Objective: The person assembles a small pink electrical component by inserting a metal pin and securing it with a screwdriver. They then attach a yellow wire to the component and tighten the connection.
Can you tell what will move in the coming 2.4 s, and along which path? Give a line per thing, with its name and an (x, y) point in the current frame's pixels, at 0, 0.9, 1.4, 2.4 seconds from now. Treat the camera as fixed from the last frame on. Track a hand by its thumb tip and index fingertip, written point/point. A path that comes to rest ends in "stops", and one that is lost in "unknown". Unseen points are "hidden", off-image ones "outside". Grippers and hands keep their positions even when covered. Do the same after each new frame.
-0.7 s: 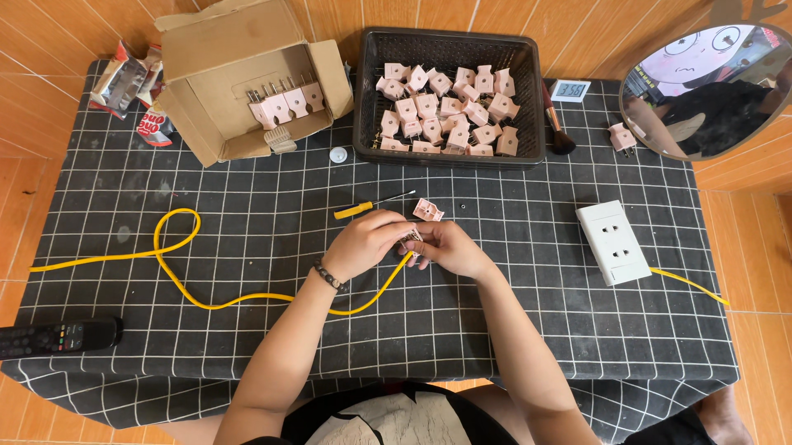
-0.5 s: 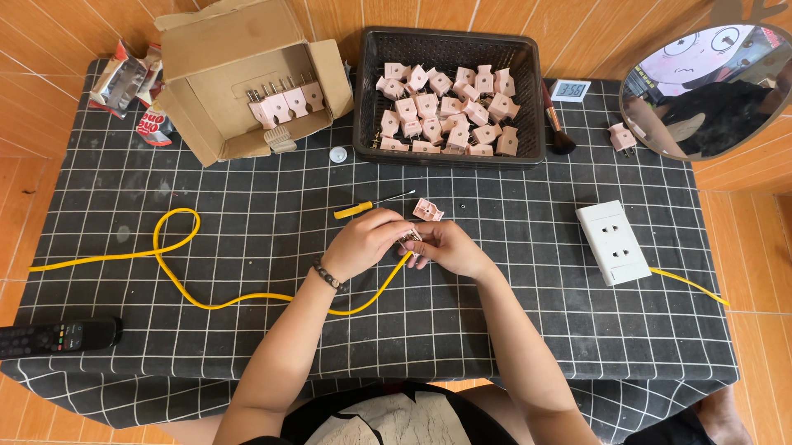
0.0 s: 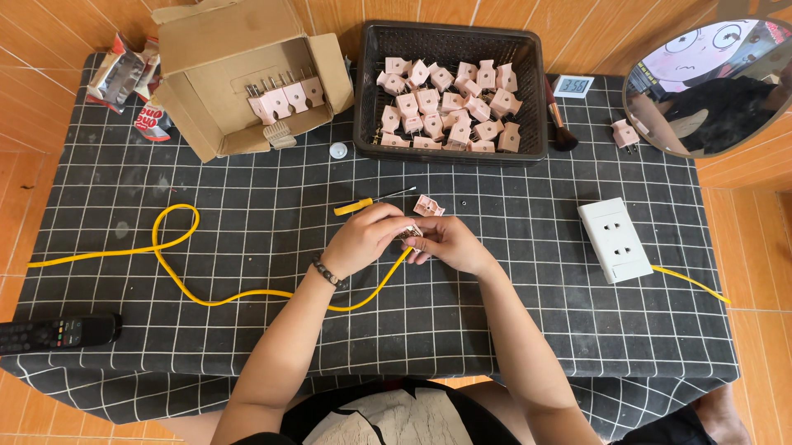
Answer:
pink plug body with metal pins: (412, 232) (411, 228) (411, 230) (420, 218)
right hand: (406, 244)/(397, 224) (405, 238)/(399, 220) (406, 238)/(400, 224) (416, 215)/(410, 214)

